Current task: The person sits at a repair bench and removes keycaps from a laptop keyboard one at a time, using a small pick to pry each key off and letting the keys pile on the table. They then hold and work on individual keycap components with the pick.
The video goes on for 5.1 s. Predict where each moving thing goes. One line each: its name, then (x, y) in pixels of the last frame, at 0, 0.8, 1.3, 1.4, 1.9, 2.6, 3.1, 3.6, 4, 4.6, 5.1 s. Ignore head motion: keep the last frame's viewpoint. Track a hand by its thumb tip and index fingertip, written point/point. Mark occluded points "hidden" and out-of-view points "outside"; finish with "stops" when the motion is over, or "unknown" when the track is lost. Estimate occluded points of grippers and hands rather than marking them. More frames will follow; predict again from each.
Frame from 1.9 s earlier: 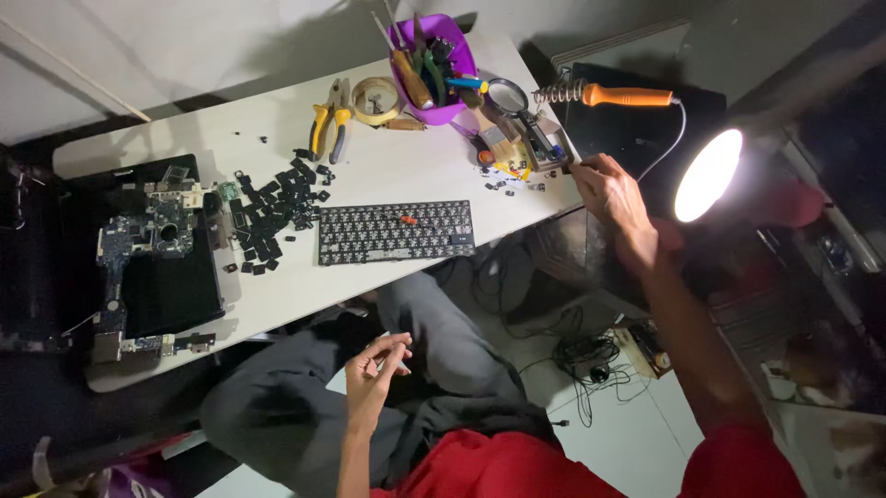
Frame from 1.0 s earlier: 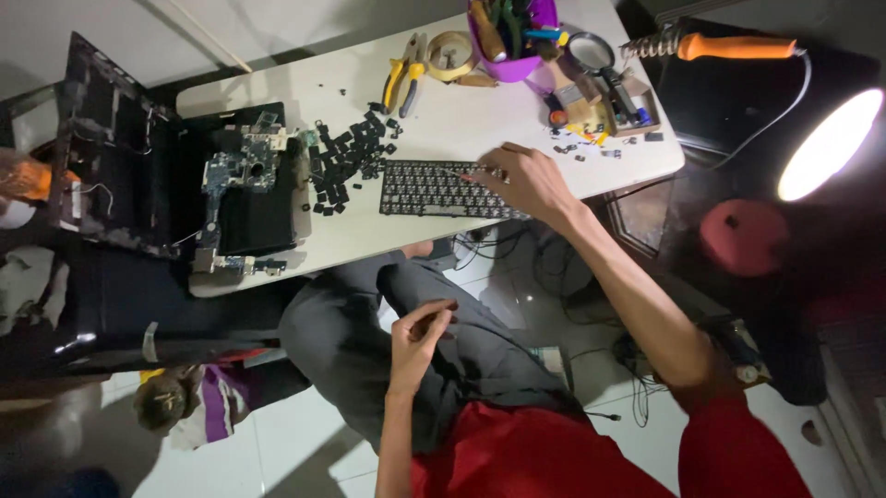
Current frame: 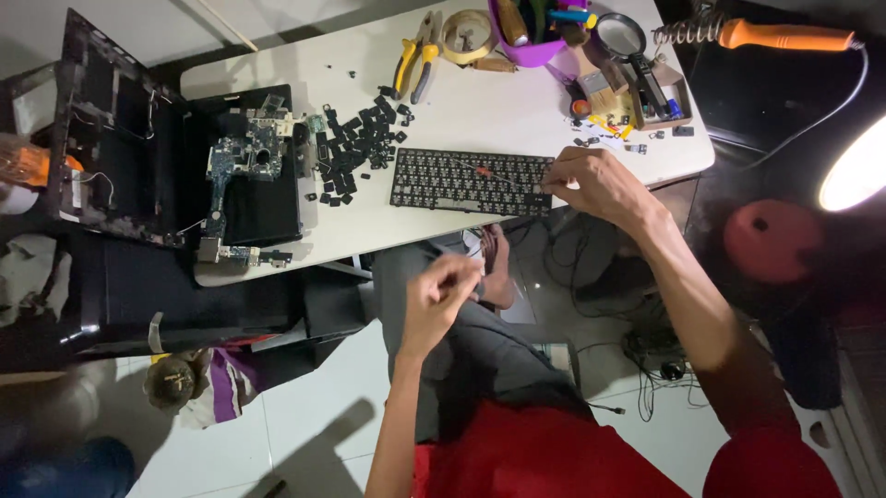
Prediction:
black laptop keyboard: (471, 183) (482, 166) (473, 158) (471, 155) (470, 142) (477, 147) (495, 146) (503, 150) stops
small metal pick with red grip: (485, 173) hidden hidden hidden hidden (491, 169) (595, 186) (592, 196) (594, 194) (578, 195) (578, 197)
left hand: (478, 275)/(484, 261) (513, 193)/(512, 187) (504, 193)/(506, 188) (504, 192)/(506, 188) (502, 188)/(505, 187) (492, 195)/(501, 186) (534, 196)/(538, 187) (542, 204)/(542, 193) stops
right hand: (547, 190)/(552, 188) (539, 184)/(552, 171) (530, 187)/(545, 173) (531, 183)/(544, 174) (565, 136)/(562, 124) (494, 150)/(498, 145) (591, 186)/(597, 185) (596, 197)/(594, 194) (596, 208)/(588, 190) (588, 211)/(575, 200) (590, 205)/(582, 206)

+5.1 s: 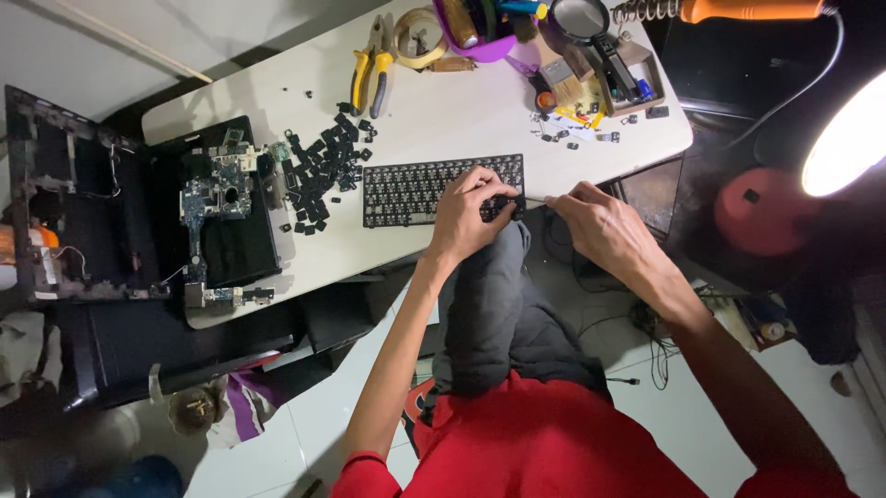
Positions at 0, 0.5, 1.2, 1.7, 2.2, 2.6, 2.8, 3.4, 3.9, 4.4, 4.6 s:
right hand: (563, 208)/(556, 209) (572, 208)/(553, 210) (563, 211)/(555, 214) (556, 216)/(546, 214) (561, 218)/(556, 216) (565, 224)/(547, 213) (572, 231)/(543, 211) (558, 222)/(550, 218) (562, 220)/(560, 218) stops

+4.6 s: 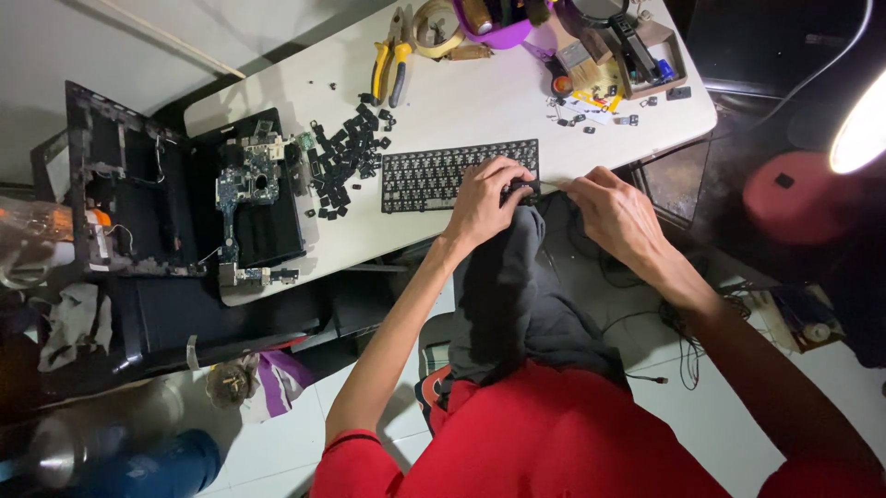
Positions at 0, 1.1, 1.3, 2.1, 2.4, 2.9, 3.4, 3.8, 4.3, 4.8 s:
small metal pick with red grip: (561, 184) (556, 187) (558, 189) (557, 183) (558, 184) (562, 190) (558, 196) (553, 193) (561, 199) (553, 203)
right hand: (574, 193)/(569, 193) (566, 196)/(562, 197) (569, 201)/(564, 196) (573, 188)/(568, 189) (574, 189)/(566, 192) (574, 201)/(569, 198) (573, 207)/(567, 209) (579, 210)/(558, 200) (576, 210)/(565, 203) (565, 220)/(551, 208)

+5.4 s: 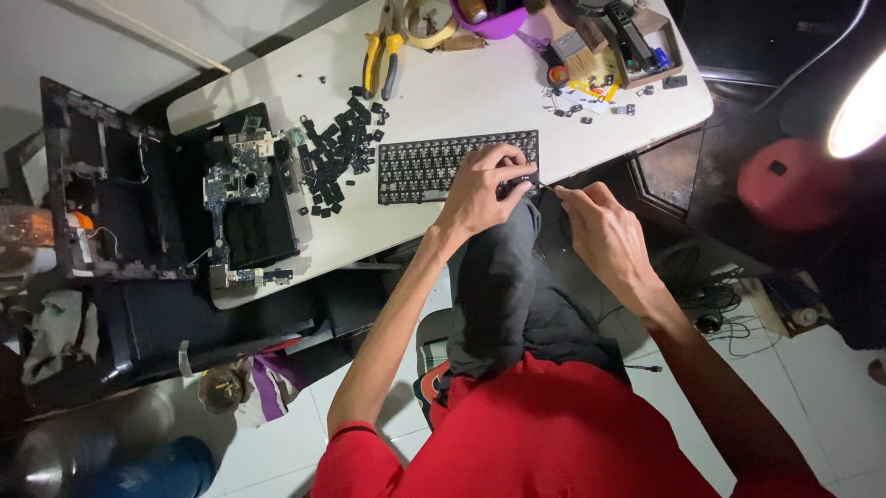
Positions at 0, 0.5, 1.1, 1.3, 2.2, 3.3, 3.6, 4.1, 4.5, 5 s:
right hand: (568, 207)/(558, 193) (569, 206)/(558, 193) (571, 209)/(551, 188) (569, 202)/(551, 191) (571, 193)/(560, 187) (571, 186)/(567, 182) (567, 187)/(560, 181) (561, 188)/(555, 187) (561, 187)/(556, 187) (568, 189)/(561, 177)

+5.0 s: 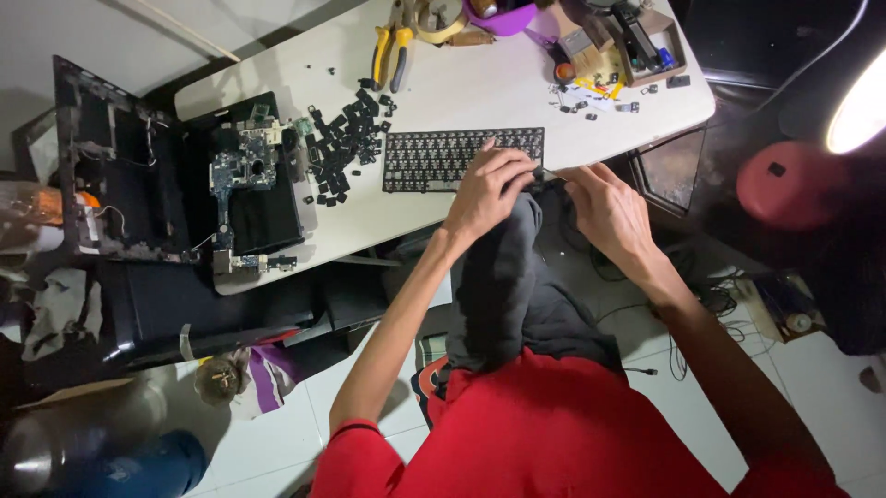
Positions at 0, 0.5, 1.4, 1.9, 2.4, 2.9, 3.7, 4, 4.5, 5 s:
black laptop keyboard: (464, 160) (477, 166) (499, 139) stops
small metal pick with red grip: (556, 173) (580, 177) (528, 208) (512, 202) (507, 201) (501, 199) (499, 201) (498, 204) (499, 201) (495, 212)
left hand: (536, 180)/(537, 170) (539, 225)/(542, 201) (486, 219)/(481, 193) stops
right hand: (570, 189)/(563, 178) (568, 187)/(577, 186) (531, 219)/(526, 201) (522, 210)/(515, 204) (519, 208)/(508, 204) (530, 204)/(500, 196) (521, 206)/(496, 206) (517, 220)/(500, 213) (535, 206)/(497, 195) (526, 245)/(495, 211)

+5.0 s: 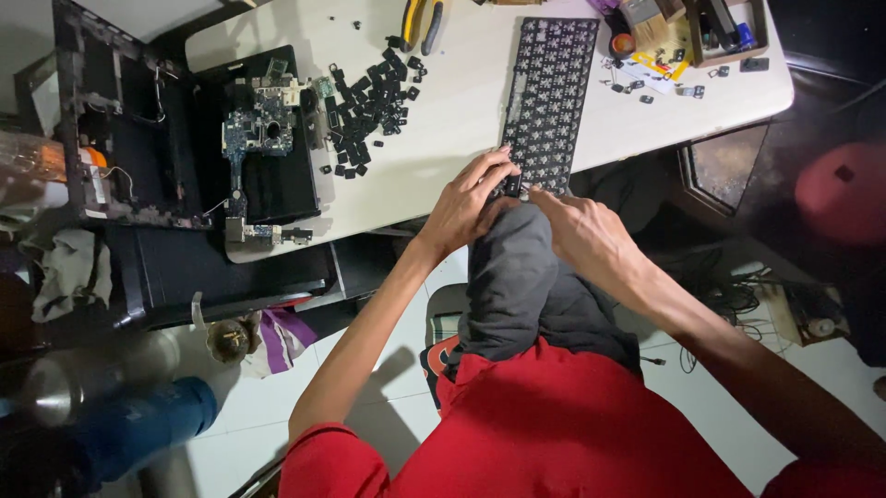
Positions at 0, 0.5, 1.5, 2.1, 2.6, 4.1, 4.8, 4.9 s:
small metal pick with red grip: (530, 192) (532, 195) (557, 196) (560, 210) (568, 207) (572, 205) (566, 204) (565, 204)
left hand: (517, 199)/(520, 171) (522, 202)/(521, 173) (518, 203)/(523, 175) (535, 199)/(527, 168) (546, 199)/(539, 168) stops
right hand: (560, 232)/(530, 192) (550, 232)/(533, 205) (565, 210)/(556, 198) (574, 229)/(565, 213) (580, 226)/(567, 206) (578, 221)/(569, 202) (561, 214)/(554, 211) (562, 217)/(554, 214)

